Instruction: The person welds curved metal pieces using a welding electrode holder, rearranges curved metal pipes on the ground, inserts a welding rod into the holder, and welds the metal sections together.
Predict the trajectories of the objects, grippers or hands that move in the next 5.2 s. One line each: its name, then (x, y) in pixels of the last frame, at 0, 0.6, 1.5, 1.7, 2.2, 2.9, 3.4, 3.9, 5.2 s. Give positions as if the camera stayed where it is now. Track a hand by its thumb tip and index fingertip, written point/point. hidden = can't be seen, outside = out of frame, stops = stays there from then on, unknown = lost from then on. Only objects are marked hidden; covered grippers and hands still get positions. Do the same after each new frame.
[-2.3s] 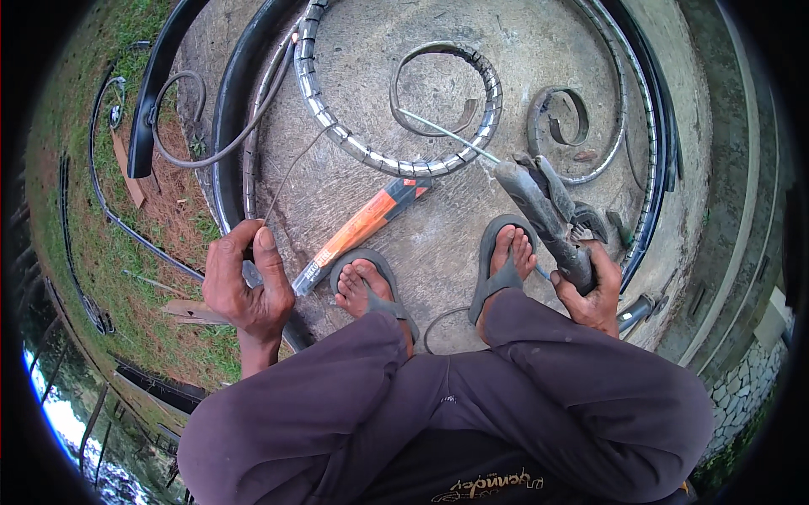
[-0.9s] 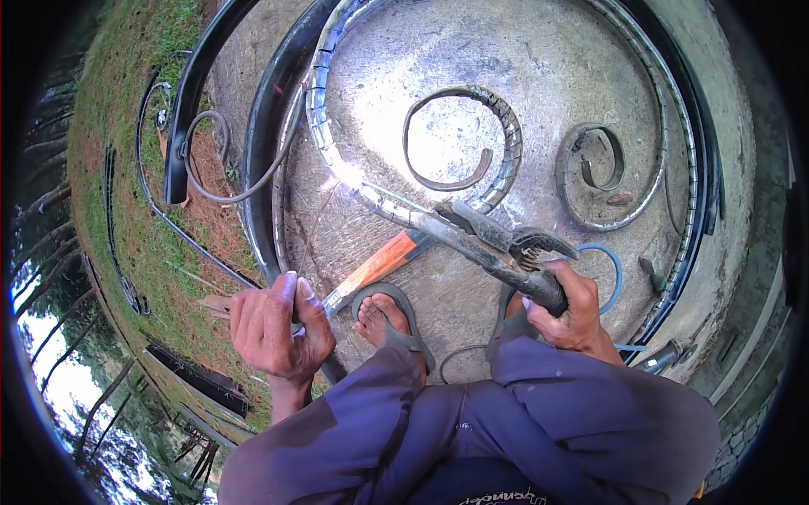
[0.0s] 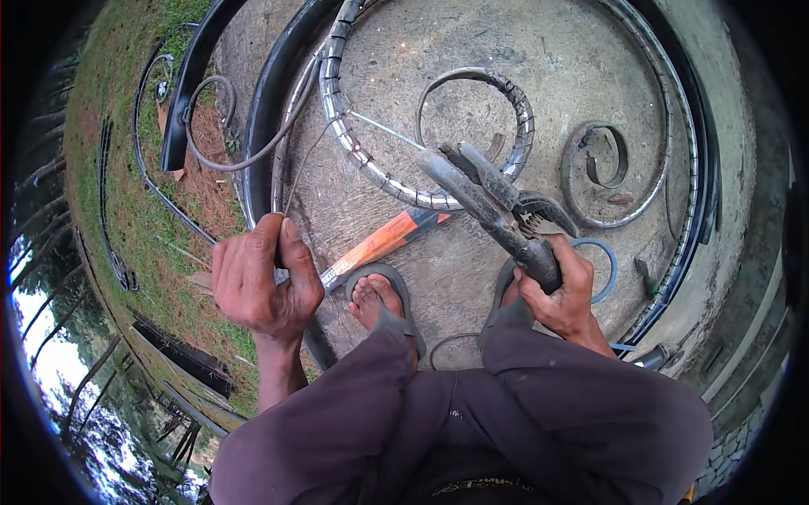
welding electrode holder with electrode: (496, 212) (486, 211) (492, 206) (485, 212) (480, 210) (478, 213) (477, 215) (482, 214) (475, 193)
thin metal filler rod: (302, 164) (306, 159) (303, 157) (304, 159) (306, 160) (299, 165) (305, 163) (289, 170) (294, 141)
left hand: (281, 221)/(279, 216) (288, 216)/(286, 210) (281, 215)/(280, 211) (285, 214)/(281, 209) (288, 219)/(287, 217) (285, 224)/(285, 217) (288, 217)/(286, 213) (272, 220)/(267, 215) (285, 189)/(282, 183)
right hand: (523, 270)/(533, 249) (514, 265)/(524, 242) (519, 262)/(531, 237) (515, 264)/(524, 237) (513, 265)/(521, 240) (511, 268)/(522, 237) (512, 267)/(520, 240) (512, 265)/(522, 234) (500, 252)/(514, 221)

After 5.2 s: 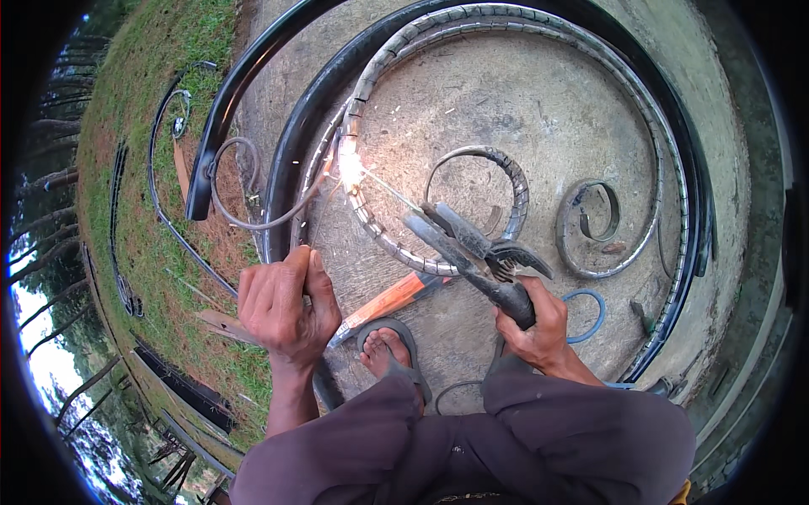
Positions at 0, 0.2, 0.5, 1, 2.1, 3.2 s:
welding electrode holder with electrode: (478, 255) (487, 240) (473, 248) (467, 247) (480, 238) hidden
thin metal filler rod: (319, 212) (320, 205) (316, 200) (321, 191) (306, 184) (313, 171)
left hand: (310, 254)/(308, 249) (303, 252)/(300, 247) (300, 244)/(298, 239) (306, 239)/(305, 233) (291, 229)/(286, 223) (308, 216)/(304, 209)
right hand: (500, 307)/(512, 280) (505, 298)/(519, 272) (497, 302)/(509, 274) (494, 301)/(505, 273) (497, 295)/(511, 263) unknown

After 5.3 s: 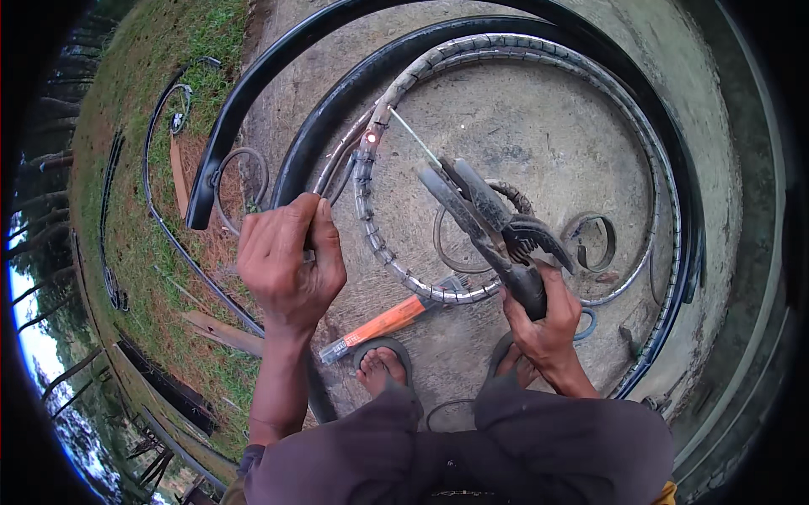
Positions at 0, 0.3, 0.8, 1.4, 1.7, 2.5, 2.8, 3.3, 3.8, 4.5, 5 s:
welding electrode holder with electrode: (490, 230) (482, 232) (477, 235) (479, 234) (476, 235) (484, 234) (473, 235) (500, 208) (486, 211) (490, 210) (482, 222)
thin metal filler rod: (340, 165) (354, 158) (350, 159) (351, 154) (352, 152) (354, 157) (352, 157) (351, 147) (367, 132) (357, 139) (350, 147)
left hand: (321, 202)/(317, 199) (336, 193)/(332, 189) (334, 198)/(332, 193) (329, 201)/(327, 194) (336, 196)/(334, 192) (336, 198)/(332, 191) (337, 196)/(333, 189) (334, 175)/(331, 173) (344, 164)/(340, 161) (333, 177)/(330, 172) (318, 178)/(316, 178)
right hand: (507, 292)/(528, 259) (502, 291)/(523, 259) (498, 291)/(520, 258) (498, 291)/(519, 261) (497, 291)/(518, 259) (498, 290)/(522, 258) (495, 289)/(514, 261) (509, 273)/(536, 242) (504, 271)/(527, 239) (492, 283)/(513, 254) (513, 280)/(532, 239)

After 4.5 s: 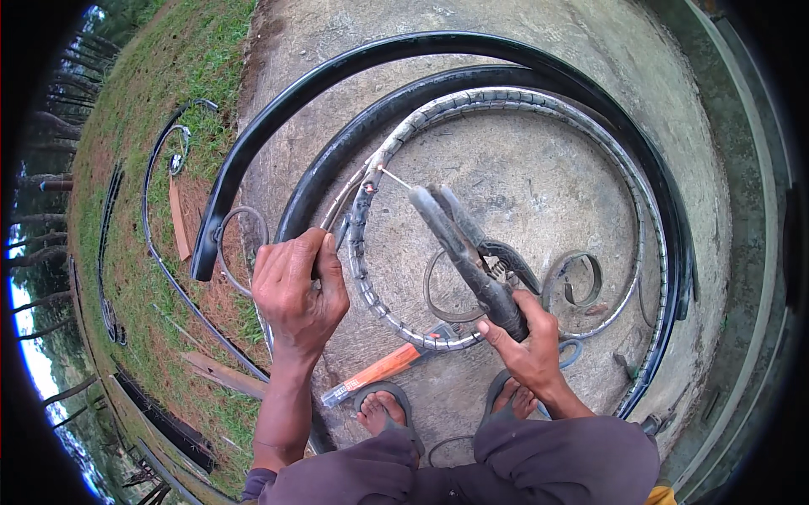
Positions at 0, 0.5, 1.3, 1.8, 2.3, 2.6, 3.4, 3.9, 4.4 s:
welding electrode holder with electrode: (475, 259) (468, 271) (460, 269) (459, 264) (497, 240) (481, 243) (465, 248) (466, 250) (483, 230)
thin metal filler rod: (346, 205) (340, 211) (345, 211) (340, 208) (345, 199) (356, 180) (361, 181) (353, 186) (372, 165)
left hand: (327, 240)/(323, 236) (313, 241)/(312, 241) (323, 246)/(321, 244) (322, 246)/(318, 242) (323, 235)/(321, 233) (333, 198)/(329, 195) (339, 211)/(337, 206) (332, 217)/(330, 212) (353, 188)/(351, 185)
right hand: (480, 327)/(499, 298) (500, 322)/(517, 284) (489, 321)/(506, 283) (486, 319)/(506, 282) (510, 298)/(533, 267) (501, 296)/(524, 265) (491, 302)/(511, 267) (493, 304)/(513, 265) (513, 283)/(534, 247)

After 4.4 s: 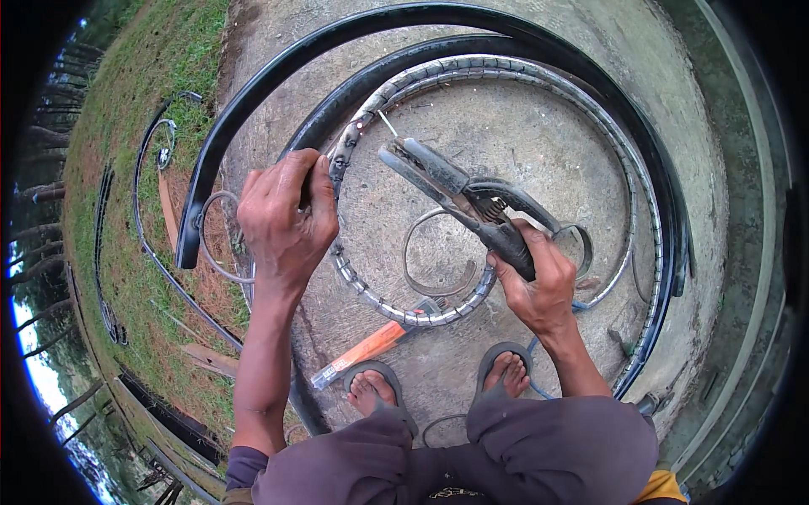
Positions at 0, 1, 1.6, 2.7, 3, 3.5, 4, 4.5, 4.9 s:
welding electrode holder with electrode: (461, 202) (454, 199) (473, 182) (466, 186) (479, 180) (478, 166) (472, 166) (494, 166) (477, 167)
thin metal filler rod: (339, 139) (345, 131) (355, 122) (360, 117) (362, 119) (374, 105) (374, 99) (360, 110) (367, 106)
left hand: (321, 164)/(318, 160) (330, 165)/(326, 161) (340, 149)/(338, 145) (345, 149)/(340, 141) (345, 147)/(341, 143) (354, 126)/(352, 123) (355, 127)/(353, 124) (341, 131)/(336, 127) (350, 125)/(344, 123)
right hand: (495, 256)/(516, 218) (485, 252)/(505, 213) (501, 241)/(522, 207) (490, 237)/(510, 200) (499, 237)/(521, 203) (499, 222)/(520, 191) (492, 221)/(514, 188) (514, 220)/(534, 190) (500, 221)/(521, 189)

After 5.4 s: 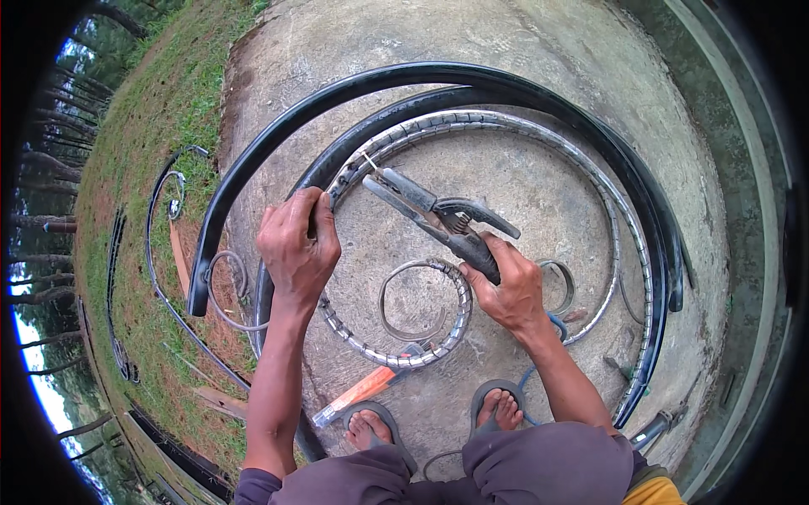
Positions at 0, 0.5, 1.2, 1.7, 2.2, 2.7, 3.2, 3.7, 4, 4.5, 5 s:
welding electrode holder with electrode: (440, 220) (439, 217) (479, 214) (535, 235) (498, 244) (493, 224) (458, 213) stops
thin metal filler rod: (340, 173) (336, 175) (343, 190) (412, 224) (273, 139) (348, 145) (355, 144) stops
left hand: (324, 198)/(321, 200) (323, 197)/(320, 196) (340, 213)/(333, 216) (392, 241)/(389, 239) (234, 145)/(227, 145) (322, 164)/(315, 159) (330, 166)/(326, 159) stops
right hand: (466, 265)/(482, 233) (463, 266)/(479, 234) (489, 271)/(509, 240) (533, 296)/(551, 270) (511, 301)/(530, 269) (523, 277)/(541, 231) (482, 263)/(499, 222) (480, 265)/(496, 227) stops

